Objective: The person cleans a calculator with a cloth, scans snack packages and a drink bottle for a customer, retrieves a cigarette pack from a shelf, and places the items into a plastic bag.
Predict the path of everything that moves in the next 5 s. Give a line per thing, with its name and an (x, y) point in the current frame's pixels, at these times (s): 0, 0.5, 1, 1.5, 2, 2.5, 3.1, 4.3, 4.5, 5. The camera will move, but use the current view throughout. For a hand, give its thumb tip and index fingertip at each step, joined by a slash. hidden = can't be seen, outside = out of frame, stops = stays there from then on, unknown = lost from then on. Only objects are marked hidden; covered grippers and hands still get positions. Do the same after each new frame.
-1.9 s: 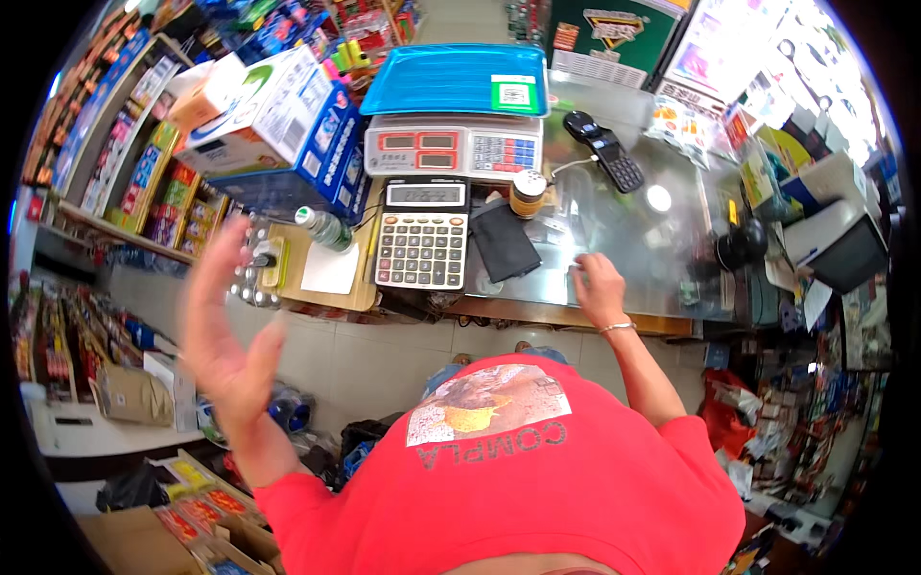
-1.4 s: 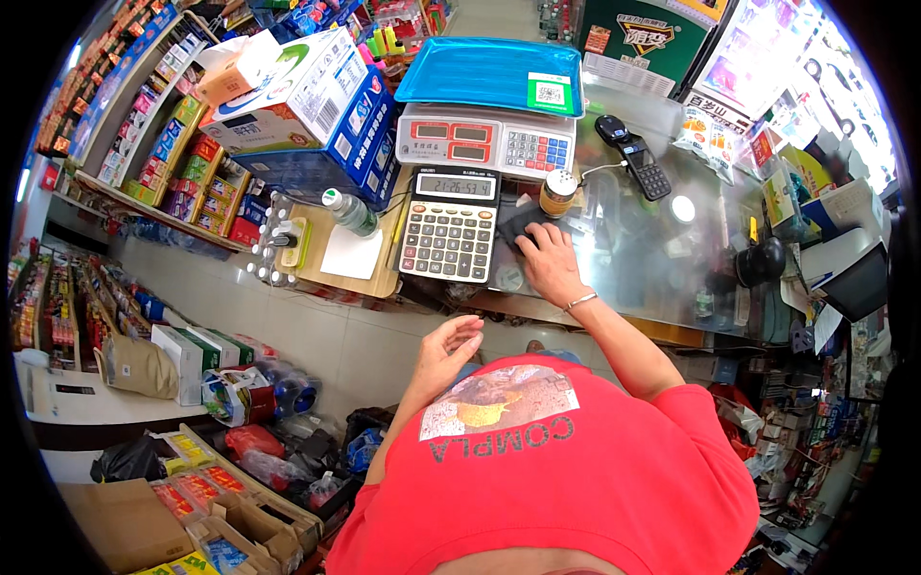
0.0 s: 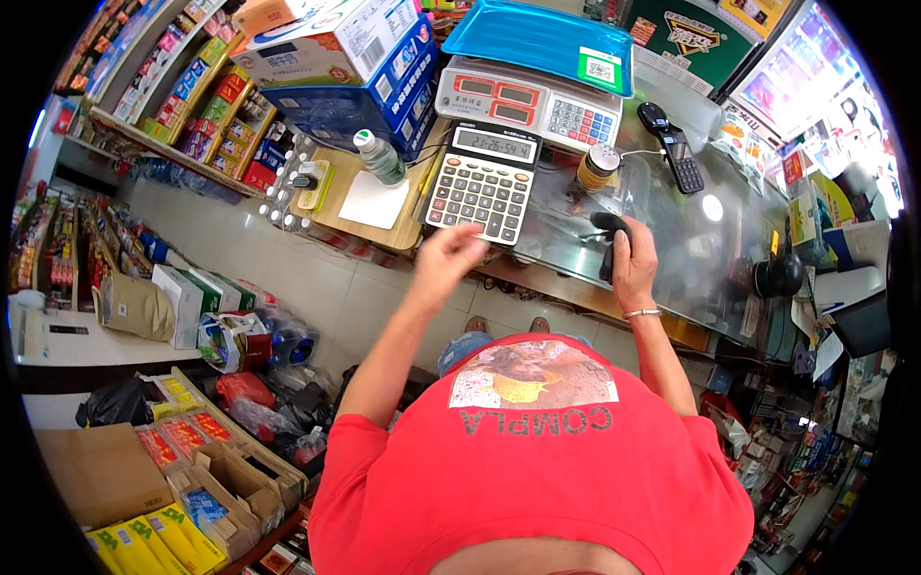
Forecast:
large desktop calculator: (482, 184) (481, 185) (498, 193) (510, 202) (497, 196) (485, 196) (472, 181) (472, 188) (462, 191) (463, 187)
dark gray cloth: (610, 241) (617, 233) (605, 226) (520, 179) (548, 188) (554, 178) (603, 171) (481, 149) (549, 125) (542, 131)
left hand: (480, 245)/(480, 230) (459, 142)/(448, 144) (478, 143)/(471, 159) (485, 145)/(480, 162) (470, 137)/(468, 153) (450, 139)/(456, 149) (420, 127)/(434, 134) (424, 125)/(437, 129) (410, 129)/(424, 136) (396, 131)/(416, 134)
right hand: (617, 234)/(620, 218) (605, 259)/(609, 232) (603, 253)/(597, 230) (537, 206)/(525, 178) (556, 203)/(546, 187) (568, 197)/(556, 174) (615, 193)/(603, 165) (484, 187)/(475, 159) (550, 148)/(537, 122) (553, 151)/(538, 124)

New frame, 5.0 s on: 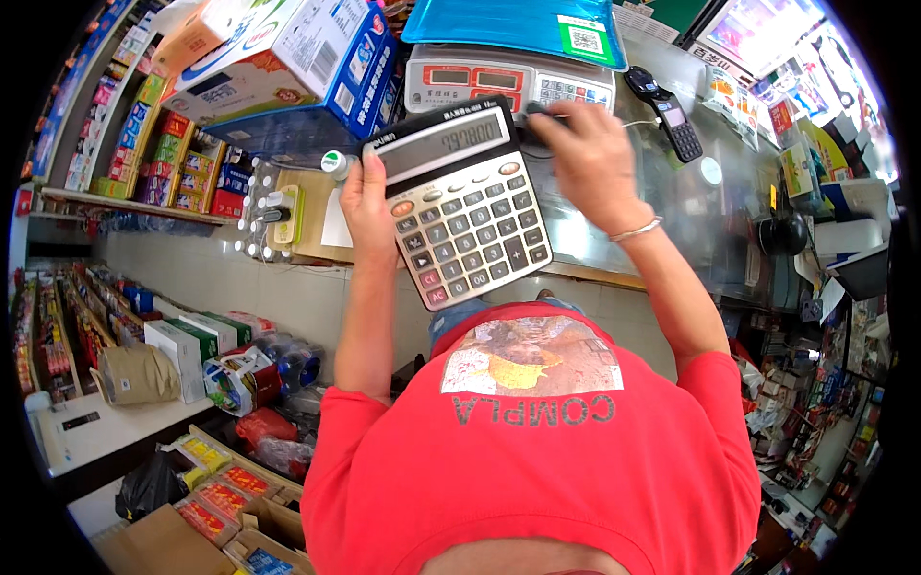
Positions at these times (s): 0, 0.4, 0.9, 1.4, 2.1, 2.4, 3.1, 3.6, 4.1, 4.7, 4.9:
large desktop calculator: (459, 203) (451, 177) (457, 182) (439, 179) (442, 187) (447, 177) (422, 158) (427, 163) (418, 162) (416, 167) (423, 157)
dark gray cloth: (541, 126) (546, 164) (557, 170) (644, 208) (531, 190) (569, 119) (578, 224) (538, 142) (557, 204) (521, 191) (476, 194)
left hand: (370, 153)/(393, 151) (361, 133)/(386, 133) (359, 146)/(387, 140) (337, 146)/(364, 142) (336, 157)/(360, 144) (342, 148)/(368, 143) (309, 151)/(334, 138) (326, 146)/(348, 131) (318, 148)/(341, 137) (329, 148)/(355, 147) (329, 140)/(356, 145)
right hand: (556, 149)/(537, 121) (574, 198)/(555, 166) (559, 200)/(554, 189) (682, 174)/(637, 155) (555, 202)/(548, 183) (559, 125)/(573, 100) (577, 224)/(583, 205) (529, 158)/(545, 113) (545, 220)/(552, 188) (520, 210)/(510, 174) (484, 212)/(479, 171)

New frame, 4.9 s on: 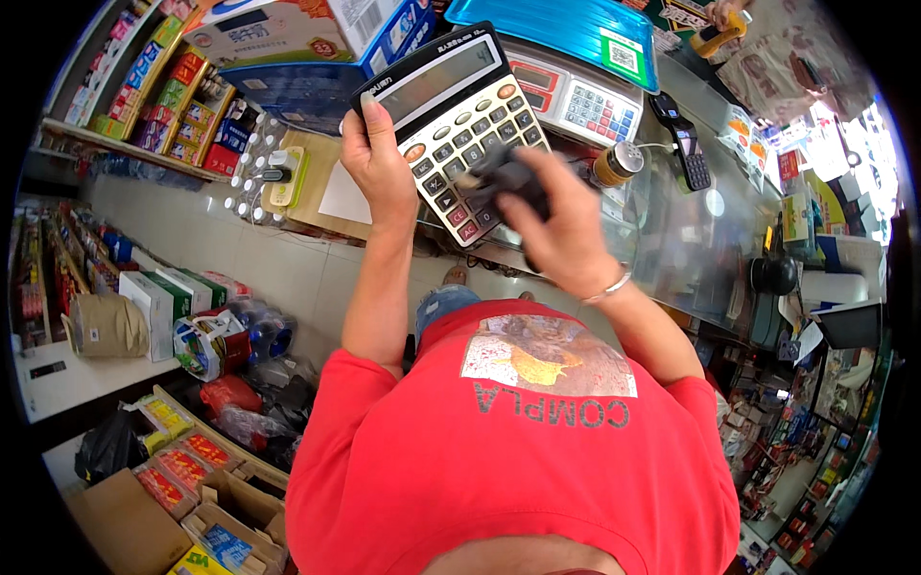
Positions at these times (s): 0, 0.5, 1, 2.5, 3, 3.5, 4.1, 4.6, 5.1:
large desktop calculator: (456, 137) (454, 125) (450, 147) (441, 183) (450, 180) (451, 211) (434, 199) (445, 212) (434, 217)
dark gray cloth: (507, 184) (574, 218) (619, 198) (541, 96) (541, 109) (527, 99) (623, 124) (584, 100) (570, 123)
left hand: (363, 100)/(388, 111) (343, 92)/(367, 91) (355, 110)/(385, 104) (512, 165)/(522, 158) (496, 138)/(515, 150) (504, 172)/(529, 194) (485, 177)/(522, 207) (496, 192)/(520, 214) (484, 189)/(525, 223)
right hand: (511, 203)/(515, 162) (579, 241)/(576, 210) (626, 199)/(626, 178) (539, 84)/(537, 48) (570, 83)/(540, 77) (527, 107)/(532, 89) (631, 108)/(617, 90) (578, 108)/(590, 93) (541, 140)/(544, 94)

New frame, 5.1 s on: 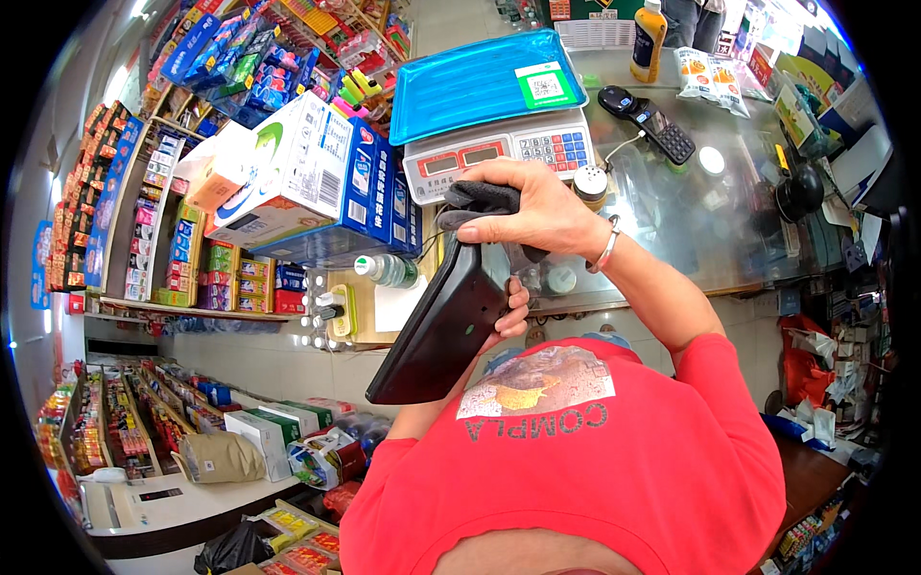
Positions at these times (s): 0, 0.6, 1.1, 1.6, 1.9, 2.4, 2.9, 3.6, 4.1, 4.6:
large desktop calculator: (440, 316) (436, 313) (380, 318) (451, 307) (483, 277) (508, 263) (466, 262) (483, 265) stops
dark gray cloth: (486, 206) (512, 212) (530, 229) (455, 189) (505, 198) (573, 214) (624, 228) (570, 240) (580, 249) (580, 249)
left hand: (472, 278)/(516, 290) (474, 282)/(511, 292) (419, 277)/(430, 277) (452, 238)/(480, 237) (416, 225)/(440, 218) (391, 222)/(412, 229) (382, 225)/(387, 228) (428, 222)/(431, 230) (417, 232)/(410, 231) (465, 260)/(455, 255)
right hand: (466, 236)/(457, 194) (489, 186)/(476, 180) (523, 235)/(527, 220) (465, 201)/(446, 179) (478, 206)/(441, 215) (480, 264)/(456, 286) (637, 208)/(629, 212) (555, 255)/(563, 223) (694, 159)/(700, 135) (704, 128)/(699, 103)

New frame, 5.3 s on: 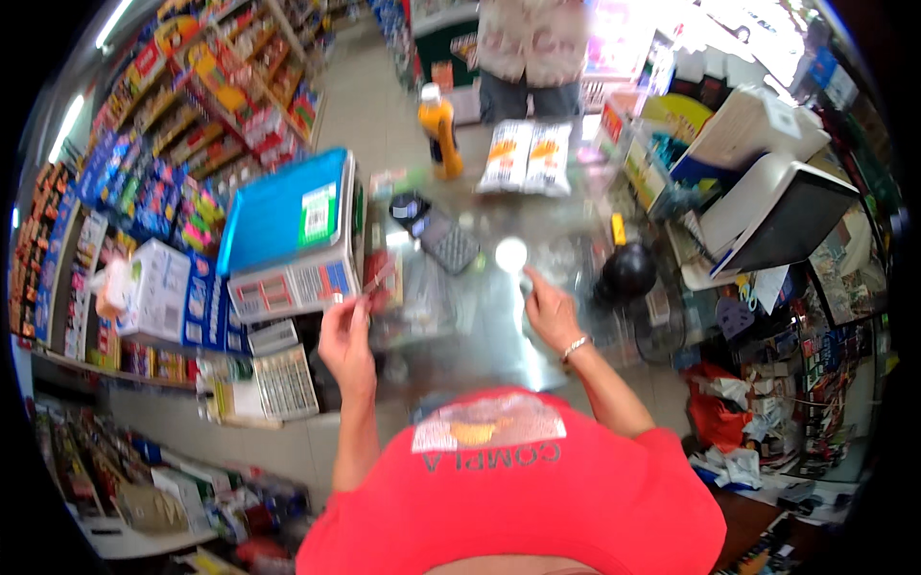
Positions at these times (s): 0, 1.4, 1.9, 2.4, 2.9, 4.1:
white and orange snack package: (505, 157) (505, 157) (505, 157) (506, 210) (491, 254) (472, 275)
left hand: (358, 311)/(355, 302) (423, 341)/(424, 337) (428, 343)/(428, 340) (450, 301)/(446, 288) (489, 271)/(498, 255) (466, 290)/(470, 277)
right hand: (528, 297)/(527, 272) (473, 266)/(495, 225) (519, 178)/(503, 192) (524, 237)/(518, 247) (579, 306)/(624, 261) (605, 298)/(643, 250)

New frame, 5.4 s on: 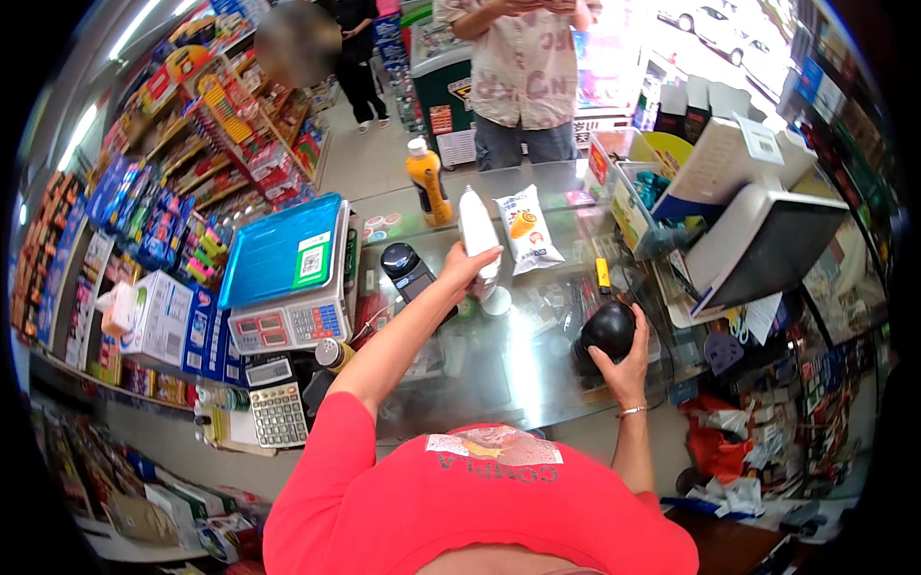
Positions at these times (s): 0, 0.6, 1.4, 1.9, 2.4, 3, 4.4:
left hand: (500, 247)/(484, 244) (460, 287)/(460, 278) (366, 412)/(368, 407) (364, 415)/(367, 408) (381, 417)/(382, 411) (368, 403)/(366, 397) (370, 402)/(365, 396)
right hand: (594, 350)/(636, 305) (600, 348)/(641, 303) (438, 341)/(446, 304) (424, 332)/(436, 299) (446, 359)/(461, 323) (451, 338)/(467, 306) (452, 313)/(471, 270)

